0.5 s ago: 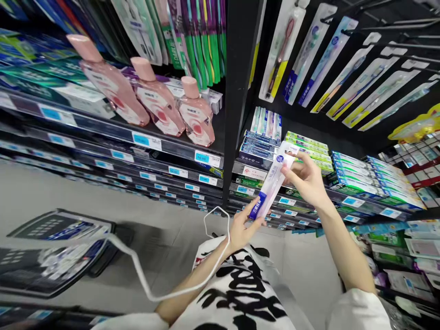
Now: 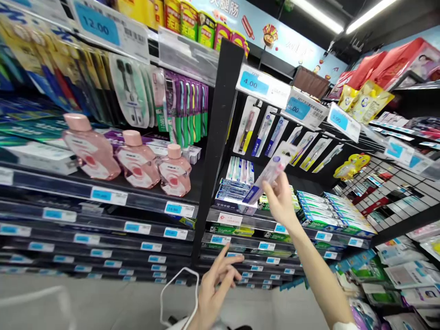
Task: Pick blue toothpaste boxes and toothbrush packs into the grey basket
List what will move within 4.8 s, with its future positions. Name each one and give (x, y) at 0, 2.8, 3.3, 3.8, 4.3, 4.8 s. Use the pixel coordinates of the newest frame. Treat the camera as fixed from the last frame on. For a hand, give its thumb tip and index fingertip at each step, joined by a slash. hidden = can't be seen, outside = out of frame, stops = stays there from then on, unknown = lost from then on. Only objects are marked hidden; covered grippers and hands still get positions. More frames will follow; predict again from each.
left hand: (230, 269)/(227, 244) (223, 251)/(227, 240) unknown

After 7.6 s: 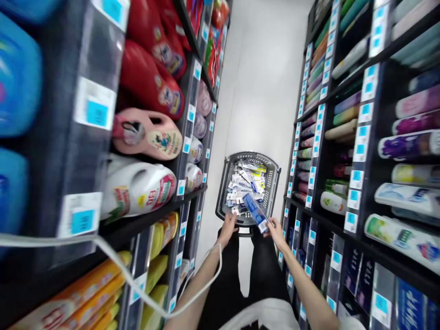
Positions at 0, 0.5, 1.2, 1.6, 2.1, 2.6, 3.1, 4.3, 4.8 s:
blue toothpaste box: (256, 213) (243, 291) outside outside outside outside outside outside outside
left hand: (236, 213)/(234, 210) (222, 276)/(221, 275) outside outside outside outside outside outside outside
right hand: (266, 222)/(267, 222) outside outside outside outside outside outside outside outside

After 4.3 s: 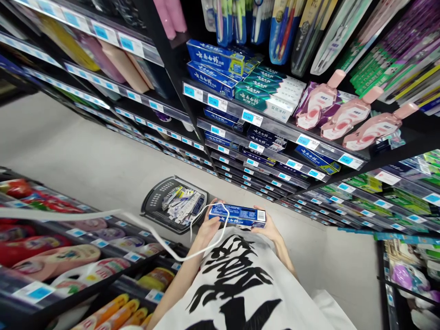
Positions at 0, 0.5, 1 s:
blue toothpaste box: (237, 215) (239, 213) (223, 203)
left hand: (220, 217)/(219, 202) (223, 213)/(222, 201) (208, 197)/(210, 193)
right hand: (252, 233)/(254, 207) (254, 224)/(255, 210) (242, 205)/(244, 200)

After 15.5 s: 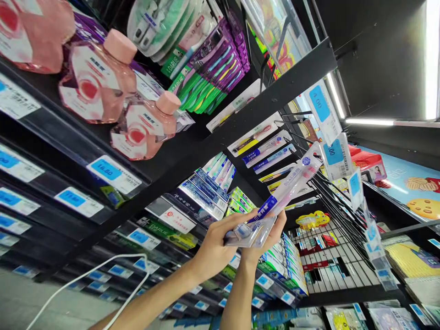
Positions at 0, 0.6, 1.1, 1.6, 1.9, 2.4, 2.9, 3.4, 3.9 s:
pink toothbrush pack with blue label: (287, 188) (279, 186) (269, 161) (269, 162) (272, 161) stops
toothbrush pack with white back: (249, 234) (247, 230) (209, 254) (201, 269) (217, 266) (232, 257) (231, 254) (232, 246) (225, 237)
left hand: (241, 232)/(258, 211) (233, 233)/(249, 212) (217, 258)/(219, 253) (218, 271)/(215, 259) (219, 261)/(225, 245) (247, 263)/(239, 245) (241, 261)/(239, 240) (233, 269)/(230, 237) (225, 266)/(228, 254)
right hand: (273, 211)/(273, 206) (270, 205)/(267, 199) (263, 172)/(259, 173) (255, 174)/(261, 172) (273, 231)/(266, 211) (217, 288)/(220, 253) (236, 277)/(220, 256) (231, 267)/(218, 248) (223, 272)/(238, 256)

